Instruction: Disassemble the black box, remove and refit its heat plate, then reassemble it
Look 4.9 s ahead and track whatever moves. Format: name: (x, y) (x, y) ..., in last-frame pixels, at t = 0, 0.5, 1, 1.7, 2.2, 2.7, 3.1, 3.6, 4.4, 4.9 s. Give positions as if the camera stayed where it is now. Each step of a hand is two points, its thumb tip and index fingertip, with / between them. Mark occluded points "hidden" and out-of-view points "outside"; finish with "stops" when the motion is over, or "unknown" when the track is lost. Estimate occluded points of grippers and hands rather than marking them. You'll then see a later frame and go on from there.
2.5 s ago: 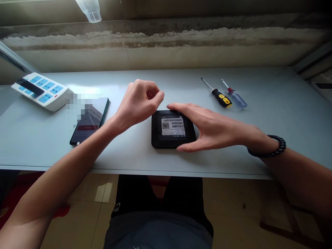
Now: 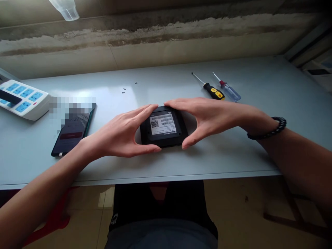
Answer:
right hand: (181, 149)/(161, 117) (180, 149)/(160, 117) (180, 148)/(164, 119) (179, 149)/(167, 120) (181, 149)/(167, 121) (179, 149)/(165, 120) (179, 148)/(159, 116) (180, 148)/(159, 112) (178, 148)/(161, 113) (172, 102)/(167, 106)

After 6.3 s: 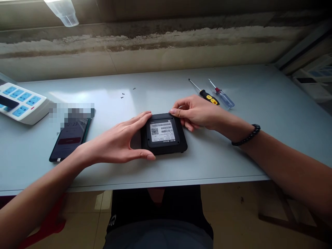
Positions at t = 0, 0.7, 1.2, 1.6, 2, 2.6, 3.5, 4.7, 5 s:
right hand: (170, 113)/(172, 118) (165, 118)/(170, 118) (164, 118)/(170, 118) (164, 118)/(169, 118) (165, 118)/(168, 116) (167, 117)/(169, 114) (148, 151)/(153, 115) (148, 149)/(152, 117) (147, 150)/(152, 118)

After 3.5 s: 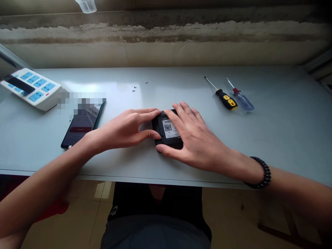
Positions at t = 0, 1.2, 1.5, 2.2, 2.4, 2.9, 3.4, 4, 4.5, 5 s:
left hand: (159, 134)/(166, 113) (151, 111)/(153, 113) (157, 113)/(149, 126) (157, 112)/(150, 125) (154, 111)/(150, 123) (166, 133)/(164, 109) (164, 142)/(168, 115) (165, 145)/(167, 110) (138, 92)/(143, 88) (143, 85)/(145, 86)
right hand: (157, 147)/(164, 111) (157, 145)/(163, 113) (156, 146)/(163, 114) (156, 146)/(164, 114) (164, 136)/(165, 112) (181, 112)/(175, 104) (185, 105)/(180, 104) (190, 102)/(183, 102) (210, 88)/(204, 90) (238, 73)/(238, 75)

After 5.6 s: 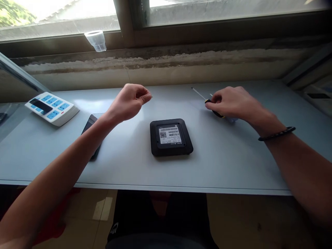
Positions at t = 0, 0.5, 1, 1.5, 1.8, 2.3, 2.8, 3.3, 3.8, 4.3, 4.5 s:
black and yellow screwdriver: (210, 104) (202, 105) (191, 111) (192, 110) (192, 110) (190, 113) (187, 118) (186, 118) (188, 110) (189, 99) (189, 100)
small black screw: (151, 96) (171, 119) (177, 120) (177, 121) (178, 121) (182, 122) hidden hidden hidden hidden hidden
left hand: (151, 97)/(150, 102) (167, 118)/(168, 124) (175, 120)/(175, 126) (173, 120)/(174, 126) (173, 120)/(174, 126) (165, 114)/(167, 120) (158, 113)/(159, 119) (142, 99)/(140, 107) (140, 112)/(141, 117) (134, 108)/(136, 106) (136, 106)/(138, 102)
right hand: (208, 106)/(214, 110) (183, 116)/(196, 118) (174, 122)/(184, 132) (176, 123)/(185, 131) (176, 124)/(187, 130) (182, 118)/(186, 125) (181, 121)/(183, 125) (180, 122)/(184, 126) (178, 121)/(185, 120) (185, 103)/(182, 106) (183, 102)/(184, 108)

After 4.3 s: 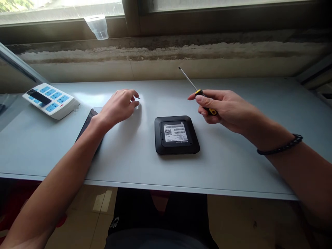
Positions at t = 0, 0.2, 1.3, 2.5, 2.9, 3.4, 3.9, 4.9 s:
black and yellow screwdriver: (200, 94) (200, 94) (200, 91) (202, 87) (201, 89) (227, 91) (226, 98) (196, 92)
small black screw: hidden hidden (138, 104) (163, 100) (161, 101) (163, 106) hidden hidden
left hand: (136, 103)/(139, 101) (138, 101)/(141, 96) (136, 103)/(137, 104) (159, 101)/(162, 106) (159, 101)/(161, 109) (162, 107)/(164, 112) (163, 112)/(167, 119) (163, 114)/(168, 119)
right hand: (192, 99)/(189, 101) (191, 98)/(191, 104) (200, 97)/(200, 99) (204, 91)/(208, 92) (206, 90)/(208, 90) (230, 70)/(234, 86) (224, 80)/(230, 100) (194, 95)/(186, 92)

